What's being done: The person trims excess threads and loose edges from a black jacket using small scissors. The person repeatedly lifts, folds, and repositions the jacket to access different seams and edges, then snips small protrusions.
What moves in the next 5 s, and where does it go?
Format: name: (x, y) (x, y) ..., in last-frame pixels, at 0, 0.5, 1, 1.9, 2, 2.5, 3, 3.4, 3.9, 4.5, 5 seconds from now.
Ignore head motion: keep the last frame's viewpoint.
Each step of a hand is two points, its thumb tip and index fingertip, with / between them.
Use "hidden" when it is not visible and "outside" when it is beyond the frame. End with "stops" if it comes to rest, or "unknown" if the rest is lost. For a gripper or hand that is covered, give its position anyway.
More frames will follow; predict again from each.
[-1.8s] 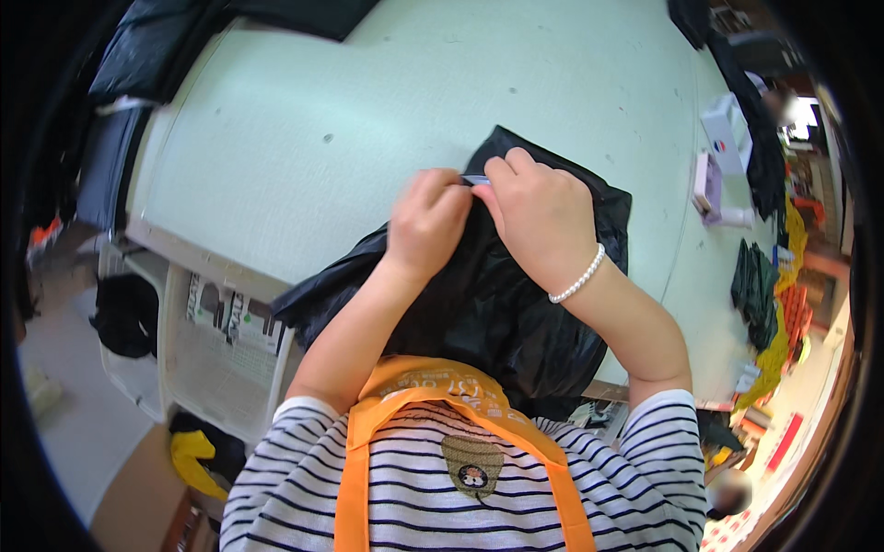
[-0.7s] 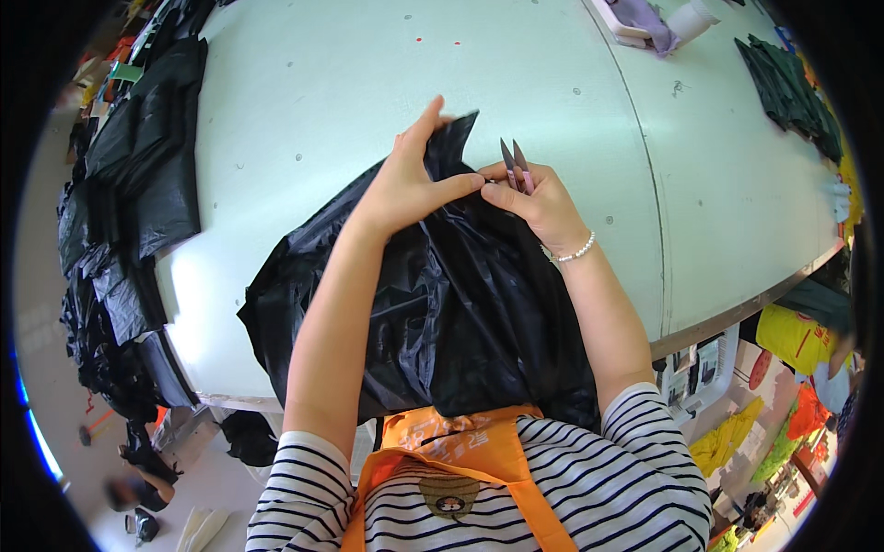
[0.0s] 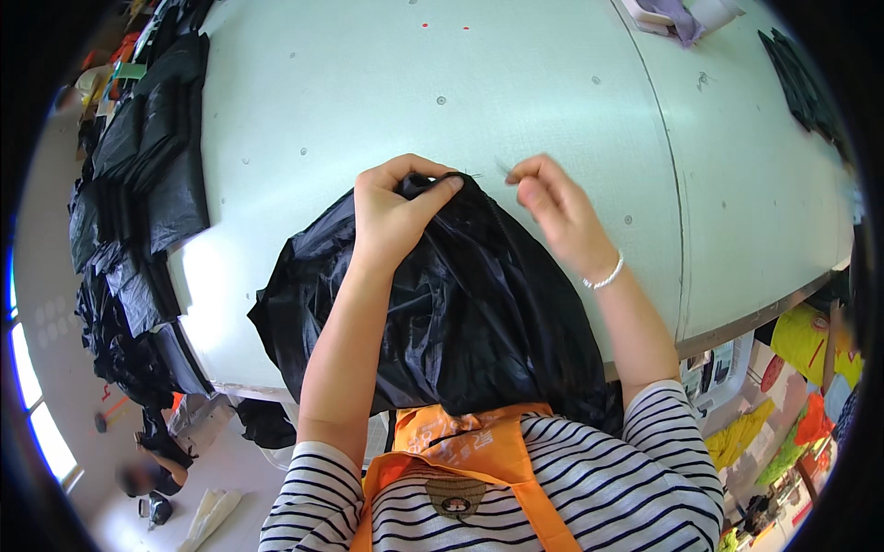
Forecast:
black jacket: (442, 304) (441, 302) (448, 303) (452, 304) (452, 304) (454, 305) (338, 372) (342, 505) (364, 529) outside (286, 477)
small thread scissors: (511, 174) (489, 183) (486, 196) (482, 200) (480, 200) (431, 293) (384, 382) (356, 438) hidden hidden hidden
left hand: (451, 186)/(448, 178) (451, 181)/(446, 177) (448, 189)/(435, 181) (438, 195)/(428, 188) (435, 193)/(428, 189) (440, 194)/(425, 190) (365, 335)/(379, 303) (338, 526)/(352, 495) outside (238, 544)/(222, 534) unknown
right hand: (515, 182)/(514, 187) (480, 192)/(489, 189) (498, 202)/(492, 214) (479, 193)/(476, 208) (482, 189)/(478, 202) (474, 195)/(469, 207) (362, 398)/(352, 379) (352, 456)/(314, 430) (410, 460)/(391, 457) outside unknown

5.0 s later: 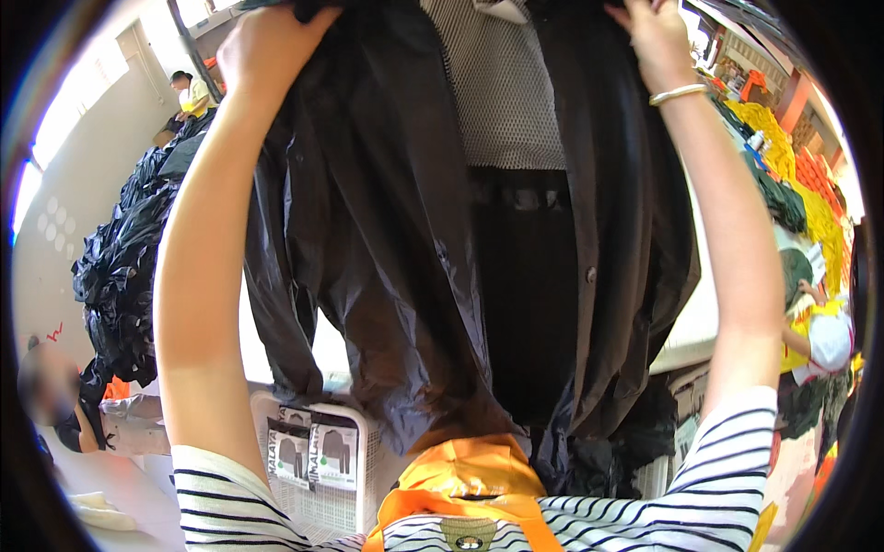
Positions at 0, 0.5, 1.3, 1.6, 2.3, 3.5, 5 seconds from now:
black jacket: (463, 221) (470, 267) (478, 295) (476, 307) (478, 290) (455, 289) (415, 271)
small thread scissors: hidden hidden hidden (549, 360) (504, 333) hidden hidden
left hand: (334, 19)/(288, 21) (438, 358)/(421, 325) (445, 298)/(439, 296) (473, 370)/(484, 383) (471, 357)/(478, 364) (389, 347)/(392, 348) (341, 316)/(347, 317)
right hand: outside (546, 294)/(539, 270) (538, 278)/(535, 273) (537, 360)/(537, 355) (491, 338)/(493, 348) (509, 366)/(513, 356) (381, 305)/(382, 308)

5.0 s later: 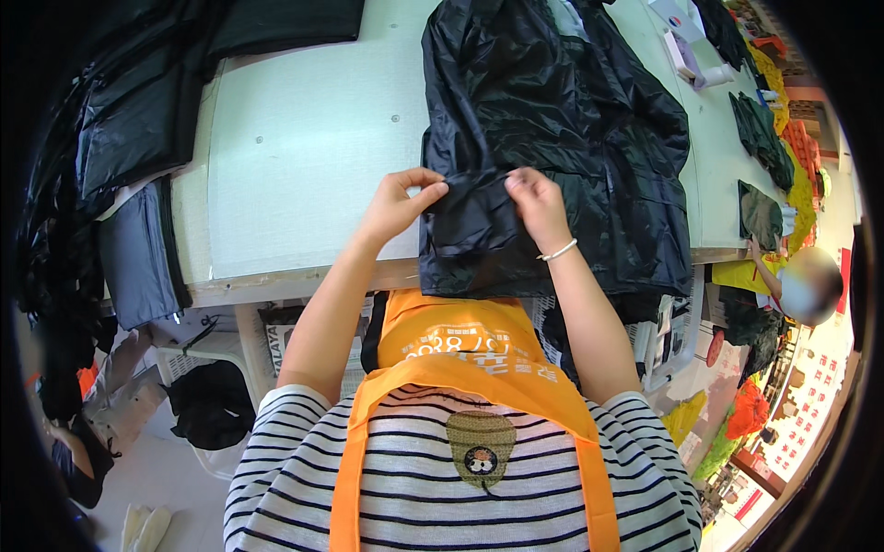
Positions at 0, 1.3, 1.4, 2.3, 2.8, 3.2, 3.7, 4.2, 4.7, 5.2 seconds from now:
black jacket: (552, 138) (559, 130) (561, 132) (564, 140) (564, 136) (565, 135) (571, 127) (561, 145) (564, 156) (570, 157)
small thread scissors: hidden (520, 176) (515, 182) (510, 187) (505, 185) (515, 183) (545, 151) (576, 197) (607, 253) (585, 268)
left hand: (438, 189)/(440, 187) (449, 169)/(439, 164) (455, 172)/(447, 163) (484, 191)/(482, 185) (480, 189)/(477, 184) (479, 187)/(478, 181) (505, 207)/(477, 171) (421, 187)/(411, 178) (375, 201)/(364, 202) (440, 208)/(428, 209)
right hand: (513, 179)/(510, 181) (499, 187)/(499, 171) (495, 189)/(500, 176) (503, 197)/(518, 185) (498, 194)/(509, 181) (499, 201)/(512, 172) (515, 145)/(529, 150) (499, 188)/(530, 204) (569, 230)/(590, 247) (550, 247)/(575, 268)

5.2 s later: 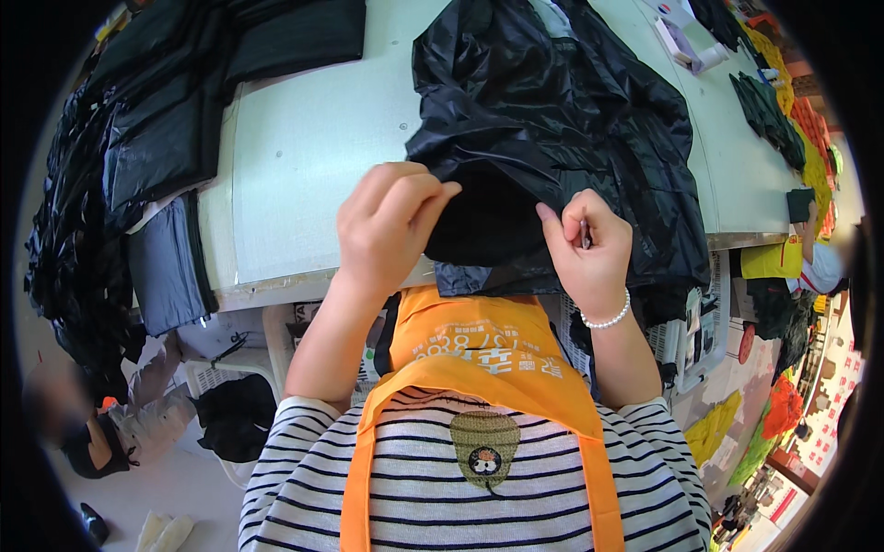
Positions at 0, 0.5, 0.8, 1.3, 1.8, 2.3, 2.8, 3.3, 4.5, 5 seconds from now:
black jacket: (555, 131) (560, 129) (560, 118) (561, 124) (569, 169) (620, 166) (606, 164) (628, 164) (627, 176) (614, 173)
small thread scissors: (584, 233) (552, 191) (525, 186) (495, 203) (594, 223) (701, 244) (704, 219) (666, 211) (675, 213) (667, 218)
left hand: (437, 184)/(423, 181) (428, 192)/(433, 195) (443, 208)/(446, 213) (450, 214)/(454, 212) (400, 272)/(392, 259) (627, 252)/(629, 202) (625, 234)/(617, 181) (657, 235)/(653, 213) (651, 215)/(648, 214) (650, 212)/(645, 211)
right hand: (548, 217)/(573, 233) (547, 209)/(559, 190) (524, 197)/(538, 183) (494, 216)/(506, 206) (594, 227)/(596, 217) (693, 239)/(687, 242) (694, 211)/(687, 213) (660, 217)/(657, 223) (674, 216)/(673, 213) (668, 224)/(671, 221)

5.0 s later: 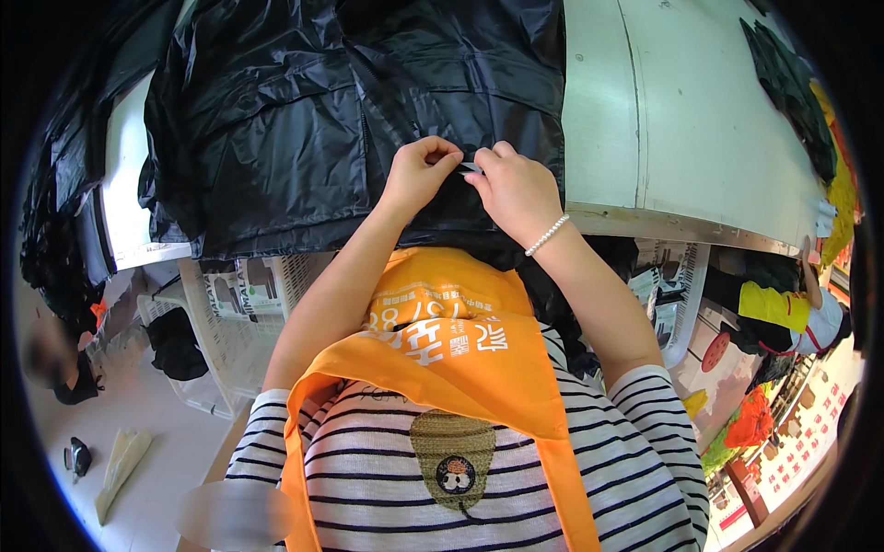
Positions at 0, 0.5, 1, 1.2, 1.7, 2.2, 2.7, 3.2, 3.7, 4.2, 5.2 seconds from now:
small thread scissors: (472, 167) (477, 170) (479, 164) (481, 164) (466, 136) (478, 188) (500, 161) (481, 164) (515, 142) (488, 186) (568, 187)
left hand: (458, 156)/(457, 155) (460, 160)/(458, 158) (462, 158)/(460, 156) (435, 163)/(434, 161) (416, 215)/(386, 206) (384, 152)/(400, 173) (410, 159)/(416, 176) (440, 175)/(435, 186) (438, 177)/(432, 188) (435, 179)/(445, 183) (286, 256)/(280, 256)
right hand: (472, 177)/(486, 172) (479, 176)/(493, 172) (482, 172)/(493, 167) (481, 168)/(494, 161) (448, 154)/(450, 130) (442, 189)/(442, 170) (467, 158)/(466, 167) (462, 183)/(472, 174) (501, 147)/(515, 138) (478, 195)/(492, 180) (551, 183)/(553, 183)

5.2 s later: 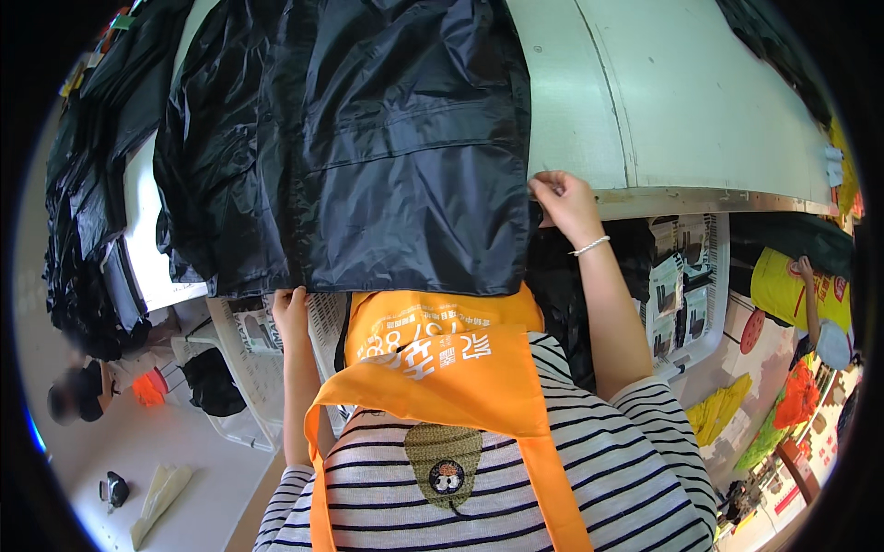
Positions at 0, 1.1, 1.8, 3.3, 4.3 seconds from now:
black jacket: (352, 138) (389, 113) (344, 112) stops
small thread scissors: (552, 182) (643, 103) (569, 150) (550, 187) (553, 195)
left hand: (298, 285)/(293, 285) (491, 140)/(500, 113) (460, 136)/(479, 113) (512, 188)/(504, 177) (517, 204)/(512, 145)
right hand: (533, 181)/(538, 182) (632, 91)/(610, 93) (541, 164)/(518, 146) (542, 199)/(558, 187) (522, 194)/(530, 185)

